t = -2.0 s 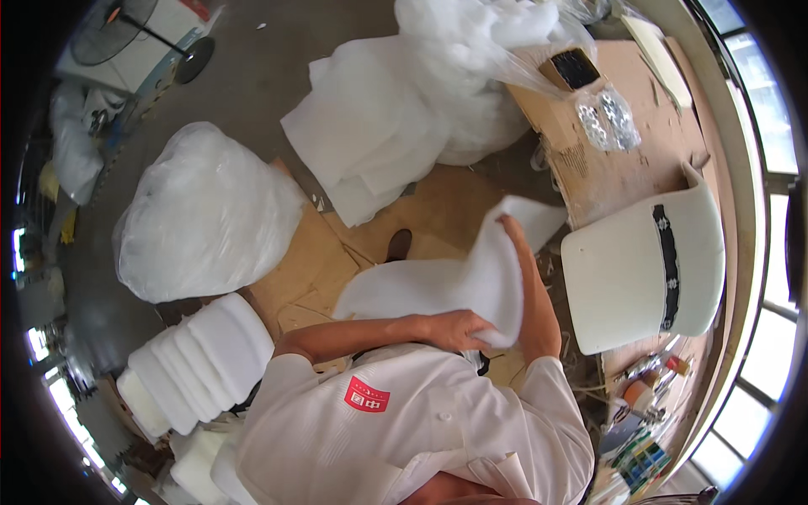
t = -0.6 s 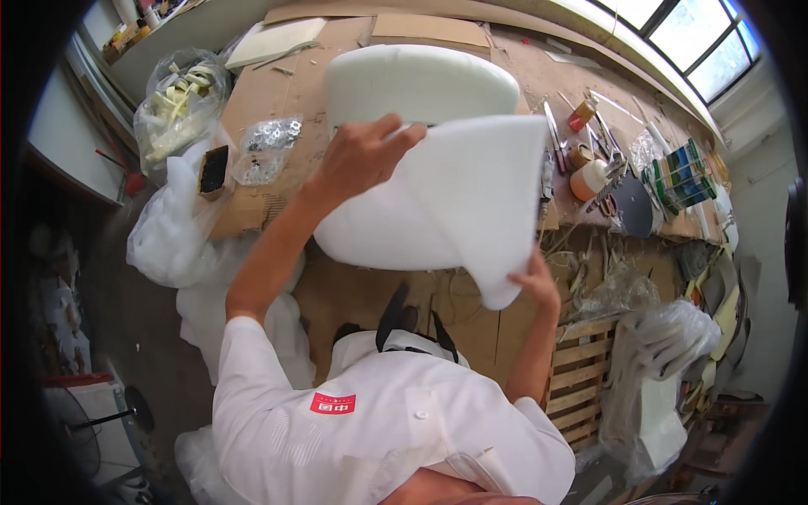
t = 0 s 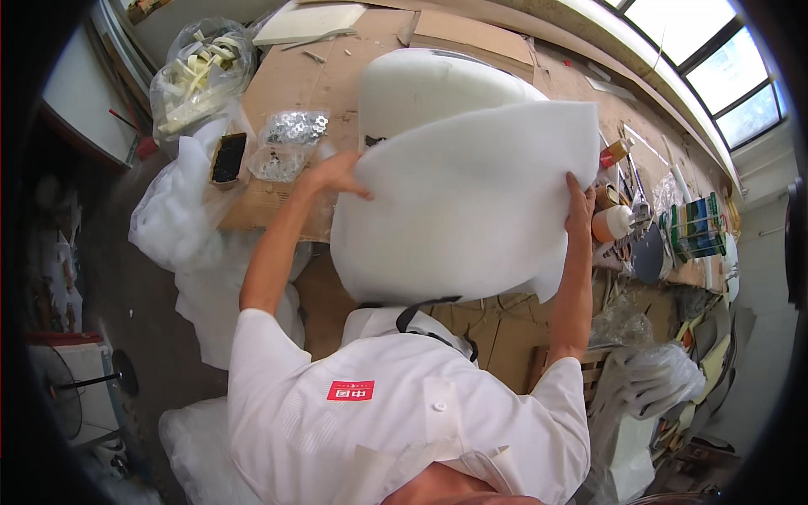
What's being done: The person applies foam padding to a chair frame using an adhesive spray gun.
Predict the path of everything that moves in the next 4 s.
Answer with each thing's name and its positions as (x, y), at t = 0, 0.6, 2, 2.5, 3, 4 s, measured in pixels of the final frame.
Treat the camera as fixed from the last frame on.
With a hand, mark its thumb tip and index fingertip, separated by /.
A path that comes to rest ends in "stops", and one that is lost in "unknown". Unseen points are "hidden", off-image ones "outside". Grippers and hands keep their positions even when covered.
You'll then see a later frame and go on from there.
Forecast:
white foam padding sheet: (461, 205) (437, 185) (447, 170) (446, 159) (445, 191) (448, 189)
left hand: (369, 195)/(374, 166) (354, 65)/(348, 48) (339, 86)/(332, 84) (301, 85)/(294, 84) (334, 85)/(330, 85) (421, 224)/(416, 226)
right hand: (570, 173)/(570, 172) (574, 174)/(578, 176) (576, 132)/(570, 132) (609, 142)/(601, 144) (571, 125)/(571, 128) (532, 297)/(544, 286)

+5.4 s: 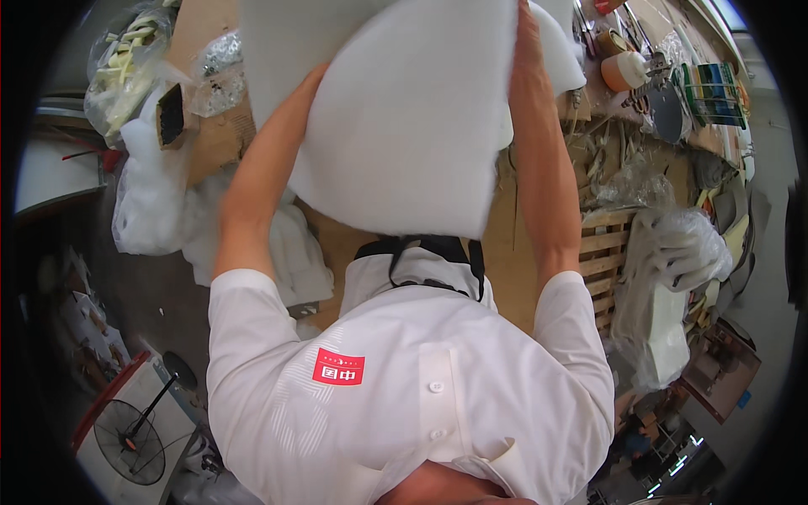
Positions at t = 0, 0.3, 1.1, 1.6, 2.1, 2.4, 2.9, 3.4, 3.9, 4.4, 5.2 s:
white foam padding sheet: (404, 95) (400, 64) (400, 43) (406, 31) (430, 22) (440, 22) (420, 23) (419, 40) (413, 68) (407, 75) (415, 92)
adhesive spray gun with plastic cup: (634, 69) (634, 69) (634, 69) (634, 69) (634, 69) (634, 69) (631, 75) (651, 146) (494, 223) (501, 232) (431, 240)
left hand: (393, 42)/(407, 55) (378, 31)/(396, 48) (388, 35)/(412, 74) (358, 25)/(368, 42) (442, 91)/(442, 65) (421, 85)/(442, 52) (413, 94)/(425, 60) (424, 92)/(434, 54) (445, 73)/(454, 37) stops
right hand: outside (441, 13)/(452, 7) (386, 68)/(335, 106) (399, 79)/(397, 45) (416, 62)/(403, 37) (605, 64)/(624, 68) (637, 81)/(640, 75) (661, 160)/(664, 150) (495, 227)/(502, 218) (501, 235)/(507, 233) (427, 255)/(436, 243)

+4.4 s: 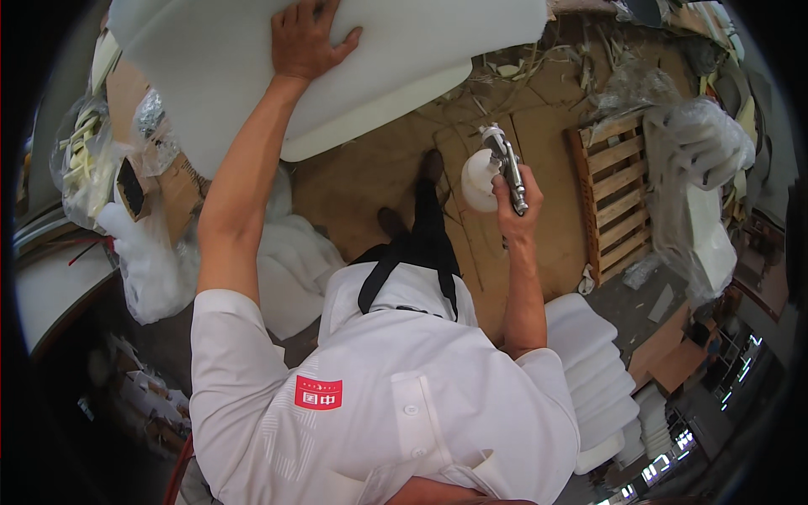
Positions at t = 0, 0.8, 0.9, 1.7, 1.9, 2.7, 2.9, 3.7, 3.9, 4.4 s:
white foam padding sheet: (322, 44) (339, 57) (337, 60) (334, 49) (331, 10) outside outside (308, 8) (320, 19) (359, 63)
adhesive spray gun with plastic cup: (495, 174) (415, 209) (402, 209) (487, 163) (575, 136) outside stops
left hand: (357, 29)/outside (364, 27)/outside (363, 27)/outside (361, 25)/outside (352, 34)/outside (344, 59)/(330, 18) (354, 48)/(339, 9) outside outside outside
right hand: (495, 177)/(503, 173) (416, 227)/(422, 210) (401, 228)/(406, 211) (496, 167)/(495, 156) (601, 140)/(594, 131) outside outside (382, 1)/outside (432, 95)/(414, 81) (439, 207)/(422, 196)

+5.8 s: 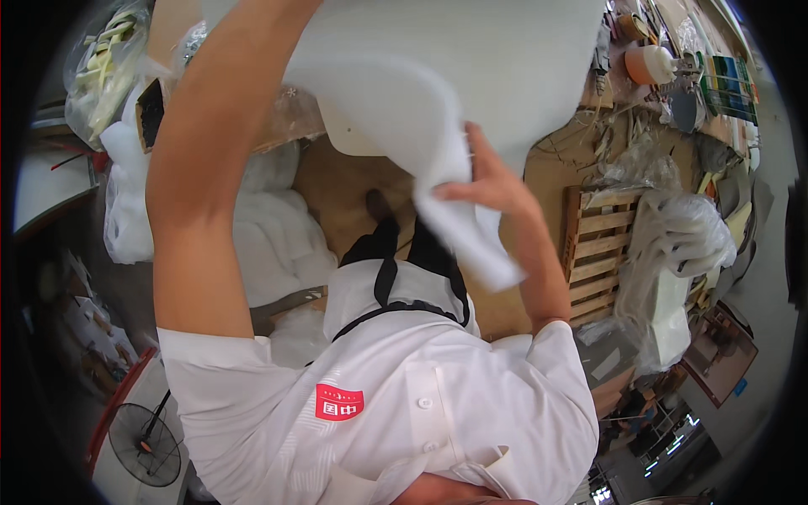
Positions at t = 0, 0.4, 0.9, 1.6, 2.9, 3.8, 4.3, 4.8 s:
white foam padding sheet: (448, 88) (427, 78) (432, 74) (432, 19) (420, 12) (462, 24) (409, 178) (406, 159)
left hand: outside outside outside (394, 119)/(356, 96) (417, 17)/outside (411, 30)/outside (395, 244)/(373, 243) (413, 240)/(397, 240)
right hand: (462, 173)/(461, 127) (327, 230)/(315, 187) (463, 134)/(478, 108) (526, 90)/(554, 79) (559, 110)/(578, 89) (661, 75)/(679, 76) (666, 59)/(670, 55) (674, 52)/(662, 40)

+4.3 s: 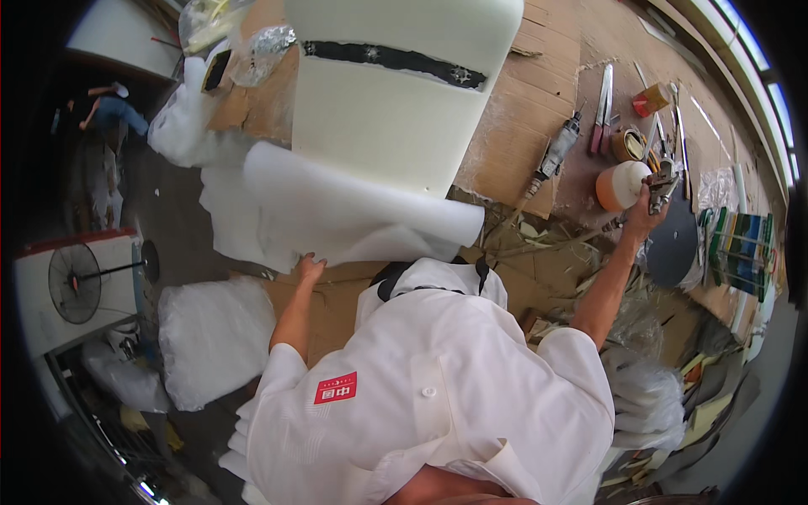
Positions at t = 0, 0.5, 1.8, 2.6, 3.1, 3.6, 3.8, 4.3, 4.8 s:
adhesive spray gun with plastic cup: (639, 186) (584, 151) (551, 197) (474, 262) (412, 250) (256, 124) (238, 77) (212, 64) (215, 119)
left hand: (324, 259)/(312, 250) (342, 266)/(333, 261) (362, 291)/(359, 291) (338, 288)/(336, 286) (295, 258)/(295, 259) (274, 230)/(275, 235) (268, 221)/(270, 225) (254, 182)/(257, 186) (258, 181)/(259, 186)
right hand: (647, 184)/(656, 181) (608, 147)/(606, 136) (558, 187)/(557, 184) (480, 254)/(481, 240) (461, 286)/(480, 253) (260, 123)/(283, 103) (239, 76)/(255, 68) (219, 63)/(229, 65) (218, 123)/(230, 122)

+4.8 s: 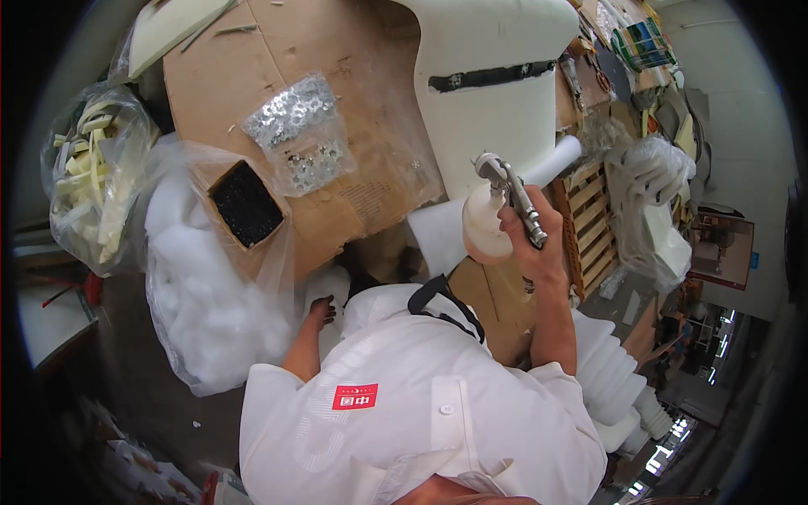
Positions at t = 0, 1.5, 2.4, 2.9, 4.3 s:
white foam padding sheet: (452, 227) (461, 195) (468, 201) (491, 191) (475, 83)
adhesive spray gun with plastic cup: (500, 208) (633, 129) (609, 68) stops
left hand: (332, 296)/(332, 299) (420, 256)/(398, 242) (425, 268)/(410, 266) (393, 239)/(388, 231) (305, 53)/(342, 70)
right hand: (504, 209)/(509, 197) (643, 116)/(637, 115) (554, 178)/(548, 169) (579, 141)/(577, 144) (570, 16)/(556, 16)

